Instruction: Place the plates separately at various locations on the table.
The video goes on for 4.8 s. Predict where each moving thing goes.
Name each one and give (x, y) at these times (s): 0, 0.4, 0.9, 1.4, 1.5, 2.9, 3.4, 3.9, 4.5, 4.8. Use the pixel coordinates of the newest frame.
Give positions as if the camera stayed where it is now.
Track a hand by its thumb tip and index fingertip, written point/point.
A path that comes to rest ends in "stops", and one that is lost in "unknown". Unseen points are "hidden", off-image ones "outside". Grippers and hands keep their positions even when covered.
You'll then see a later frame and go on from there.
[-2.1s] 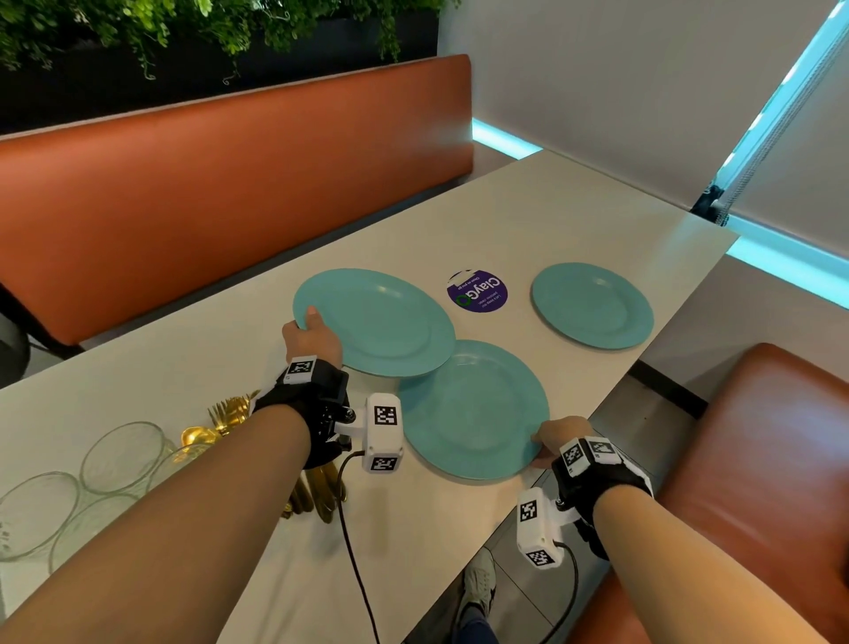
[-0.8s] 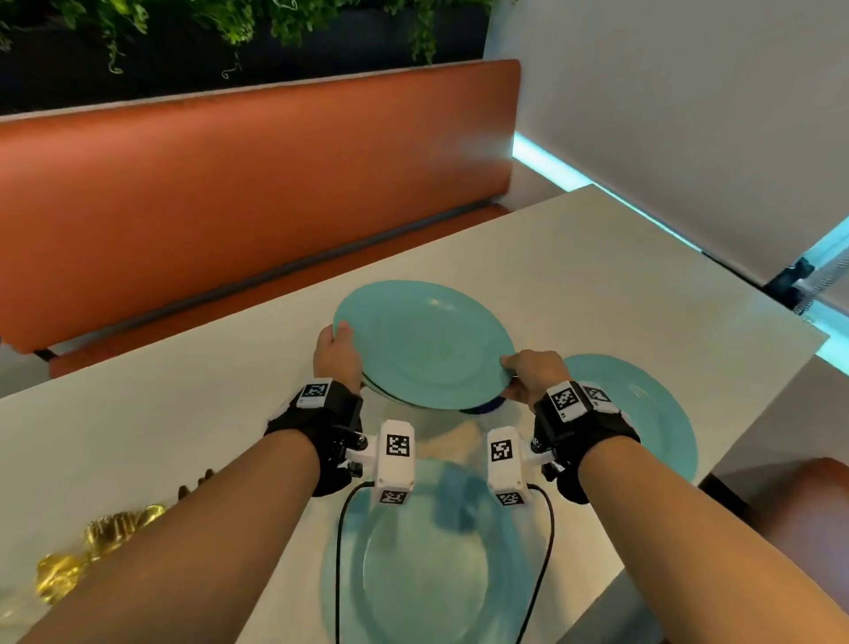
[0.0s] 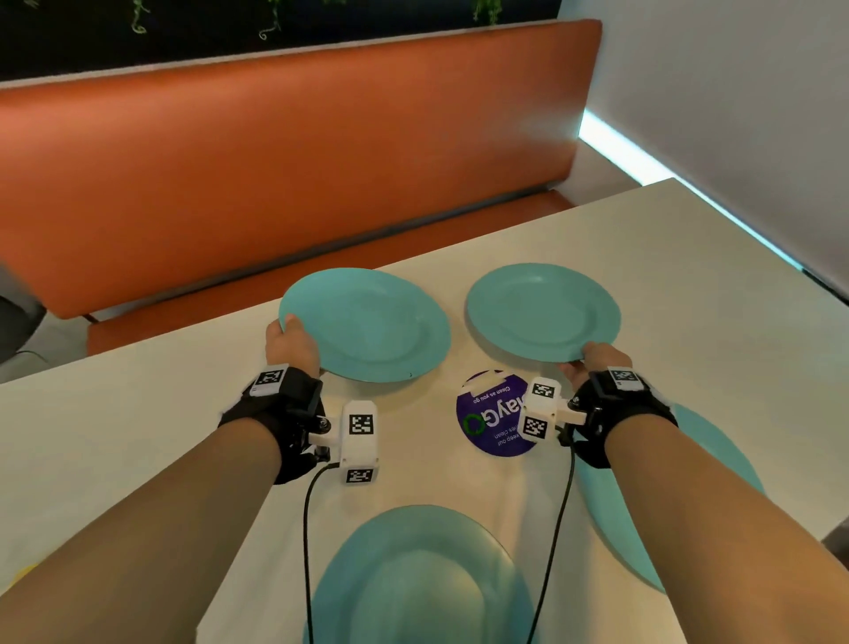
teal plate: (543, 312) (517, 298) (512, 290) stops
teal plate: (365, 324) (356, 327) (359, 325) (360, 331) (359, 336) (302, 362) stops
left hand: (287, 317)/(290, 317) (280, 315)/(285, 319) (282, 316)/(288, 317) (278, 328)/(282, 328) (272, 334)/(271, 331) (235, 367)/(240, 383) (244, 368)/(245, 385) (254, 370)/(247, 388) (227, 465)/(209, 451) (194, 597)/(175, 570)
right hand: (583, 348)/(583, 344) (539, 335)/(541, 336) (518, 330)/(529, 327) (475, 345)/(467, 356) (454, 356)/(444, 364) (365, 375)/(379, 380) (369, 370)/(370, 369) (367, 370)/(367, 367) (356, 424)/(354, 430) (318, 544)/(308, 551)

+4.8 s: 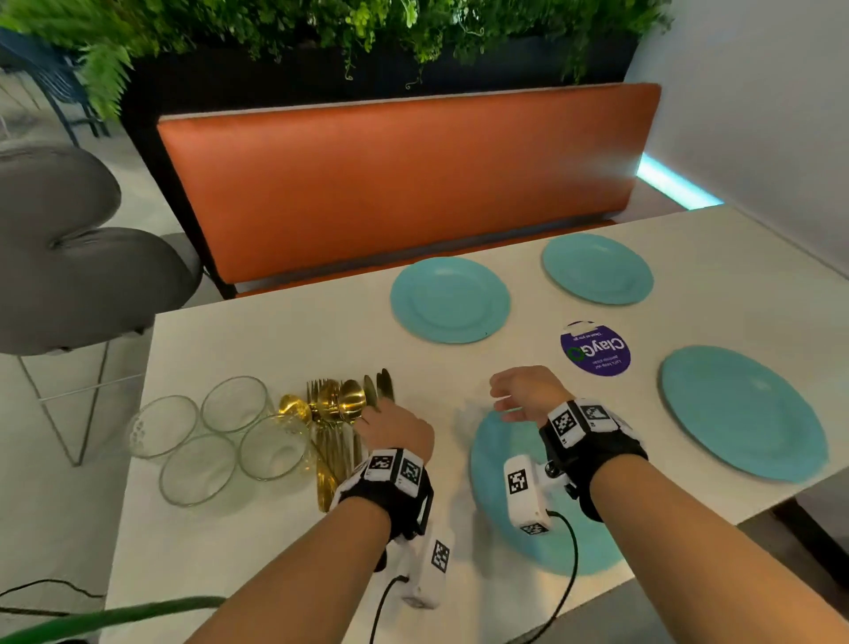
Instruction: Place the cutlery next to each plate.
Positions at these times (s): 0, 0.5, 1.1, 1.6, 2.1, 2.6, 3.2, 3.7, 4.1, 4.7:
bunch of gold cutlery: (332, 432) (332, 432) (332, 427) (334, 418) (329, 416) (393, 376) (482, 391) (510, 389) (539, 377) (510, 359)
gold spoon: hidden hidden hidden hidden hidden hidden hidden hidden (578, 376) (643, 442)
left hand: (402, 419)/(381, 409) (361, 463)/(339, 464) (356, 461)/(339, 467) (371, 462)/(361, 462) (373, 455)/(370, 463) (402, 405)/(398, 398) (475, 404)/(491, 422) (514, 414)/(526, 413) (539, 405)/(556, 405) (515, 381)/(523, 379)
right hand: (492, 385)/(488, 386) (476, 434)/(476, 435) (475, 460)/(472, 462) (487, 477)/(482, 474) (486, 475)/(480, 472) (460, 438)/(456, 440) (484, 402)/(483, 414) (518, 397)/(519, 402) (562, 386)/(566, 391) (647, 446)/(644, 443)

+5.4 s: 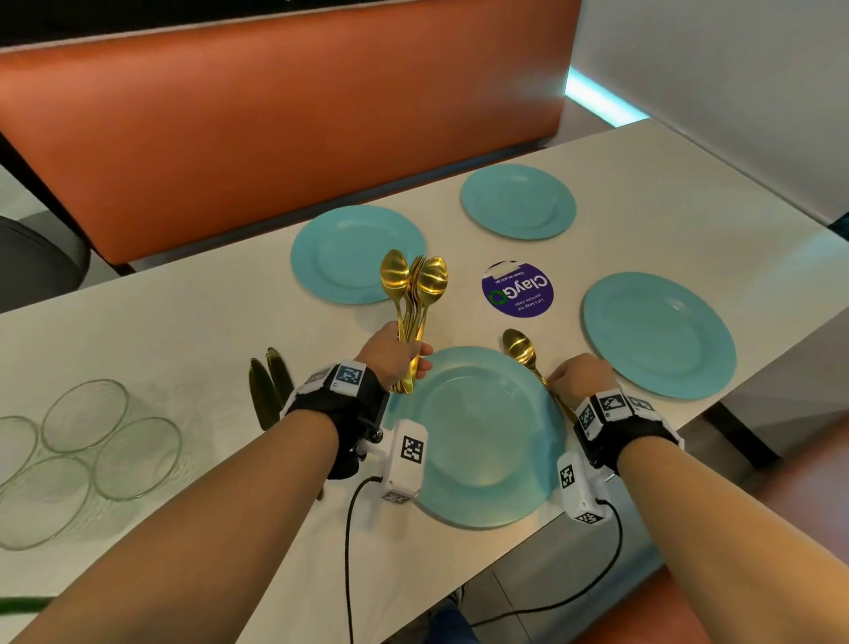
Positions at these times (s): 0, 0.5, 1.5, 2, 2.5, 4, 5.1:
bunch of gold cutlery: (410, 319) (408, 319) (401, 327) (441, 324) (551, 283) (565, 243) (561, 243)
gold spoon: (543, 380) (536, 384) (535, 378) (534, 387) (534, 396) stops
gold spoon: hidden hidden hidden hidden (557, 292) (685, 308) (683, 305)
left hand: (417, 342)/(419, 333) (414, 341)/(416, 332) (405, 347)/(409, 340) (448, 349)/(455, 348) (557, 312)/(574, 308) (568, 252)/(574, 259) (567, 254)/(569, 260)
right hand: (553, 384)/(553, 386) (546, 387)/(545, 389) (545, 384)/(541, 382) (475, 343)/(481, 357) (558, 295)/(561, 303) (708, 298)/(707, 303) (701, 273)/(702, 276)

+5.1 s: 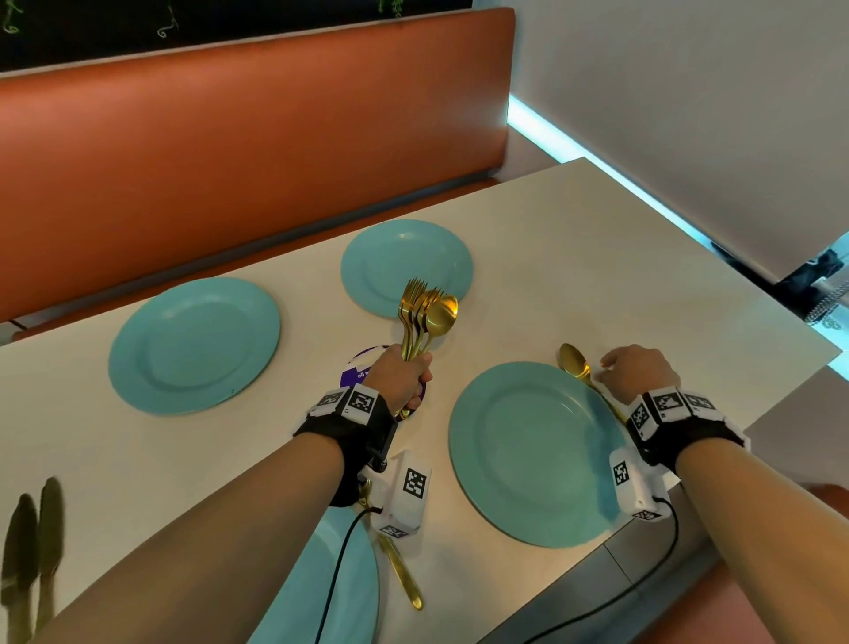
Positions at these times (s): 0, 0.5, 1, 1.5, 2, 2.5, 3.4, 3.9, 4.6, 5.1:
bunch of gold cutlery: (415, 341) (372, 345) (309, 366) (297, 275) (321, 267) (323, 270) (327, 276) (295, 300) (191, 318) (210, 301)
gold spoon: hidden (408, 357) (366, 398) (487, 269) (477, 250) (463, 242) stops
gold fork: hidden hidden hidden hidden hidden hidden hidden hidden (370, 329) (356, 300)
left hand: (425, 352)/(422, 364) (397, 377)/(388, 385) (319, 370)/(320, 396) (304, 282)/(310, 289) (326, 275)/(334, 280) (325, 281)/(333, 284) (331, 286)/(338, 289) (307, 315)/(304, 321) (201, 332)/(198, 337) (217, 311)/(218, 316)
right hand: (596, 369)/(603, 369) (405, 361)/(395, 357) (376, 393)/(378, 388) (484, 274)/(498, 272) (480, 257)/(492, 262) (460, 244)/(482, 254) (441, 219)/(461, 226) (316, 313)/(314, 319) (329, 321)/(341, 332) (329, 299)/(340, 295)

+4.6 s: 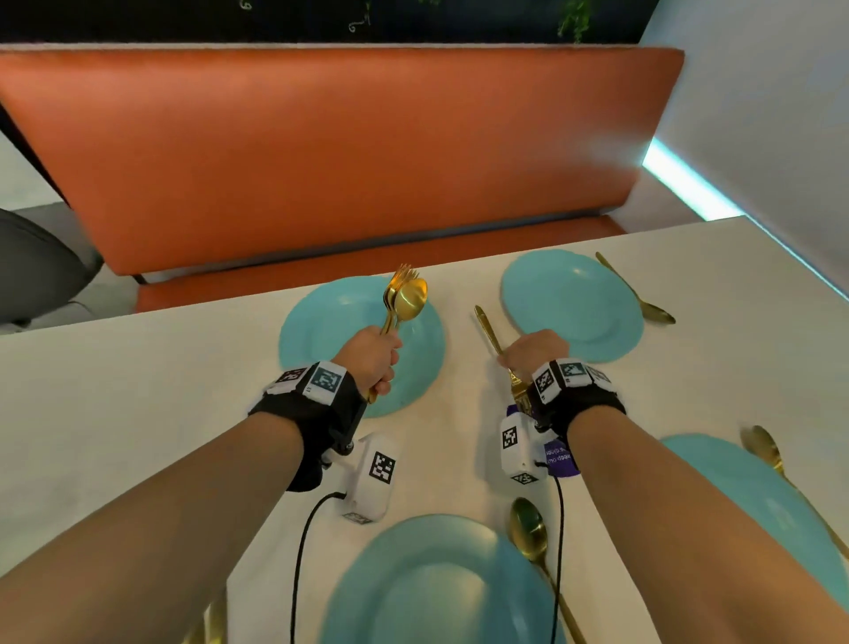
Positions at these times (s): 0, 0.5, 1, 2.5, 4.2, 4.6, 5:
bunch of gold cutlery: (391, 324) (403, 307) (406, 310) (359, 381) (315, 310) (318, 325) (286, 370)
gold fork: (503, 356) (486, 315) (494, 305) stops
gold spoon: hidden hidden hidden (398, 424) (440, 317) (444, 323) (444, 323)
left hand: (394, 339)/(398, 345) (405, 318)/(412, 325) (406, 323)/(416, 329) (359, 404)/(369, 427) (319, 322)/(324, 331) (320, 337)/(324, 349) (299, 400)/(300, 415)
right hand: (498, 348)/(518, 364) (490, 321)/(508, 321) (490, 307)/(512, 314) (407, 416)/(403, 411) (445, 319)/(454, 317) (420, 306)/(416, 311) (313, 392)/(311, 391)

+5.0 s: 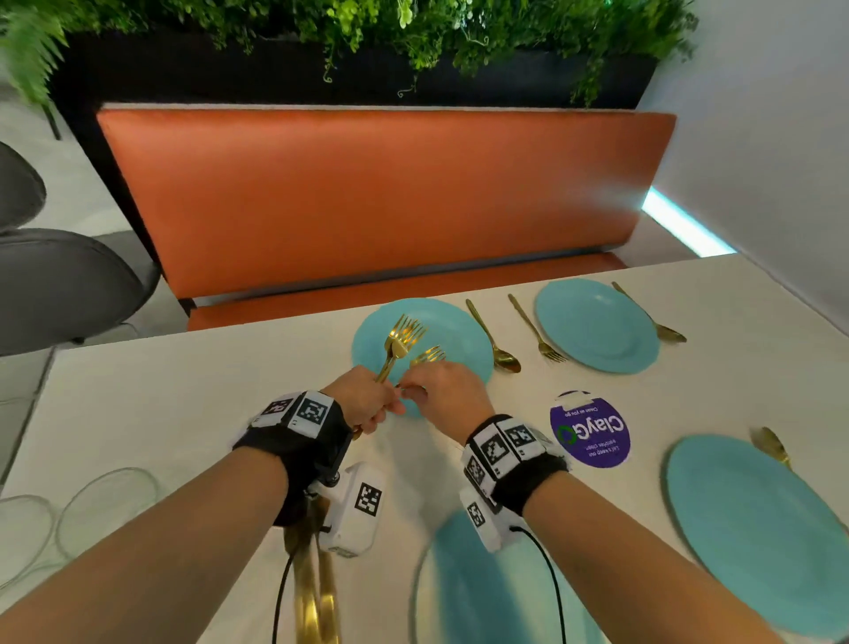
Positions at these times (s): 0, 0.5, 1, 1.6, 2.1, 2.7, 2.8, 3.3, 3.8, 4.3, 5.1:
bunch of gold cutlery: (387, 365) (356, 421) (277, 355) (267, 342) (275, 344) (278, 347) (280, 347) (309, 368) (366, 466) (336, 520) (321, 537)
gold fork: (409, 376) (361, 452) (361, 414) (330, 373) (345, 362) (345, 365) (343, 365) (340, 370) stops
gold fork: hidden hidden hidden hidden hidden hidden hidden (333, 365) (393, 509) outside (390, 640)
left hand: (396, 391)/(400, 402) (339, 433)/(348, 447) (272, 375)/(278, 376) (267, 350)/(274, 359) (276, 353)/(283, 362) (278, 358)/(282, 367) (279, 358)/(284, 368) (312, 380)/(320, 394) (371, 499)/(377, 504) (336, 540)/(345, 558) (324, 548)/(318, 582)
right hand: (404, 385)/(398, 387) (368, 449)/(360, 444) (363, 403)/(374, 415) (326, 369)/(353, 369) (338, 355)/(367, 355) (338, 360)/(367, 358) (335, 355)/(366, 356) (321, 367)/(332, 402) (397, 499)/(392, 518) (387, 643)/outside outside/(419, 639)

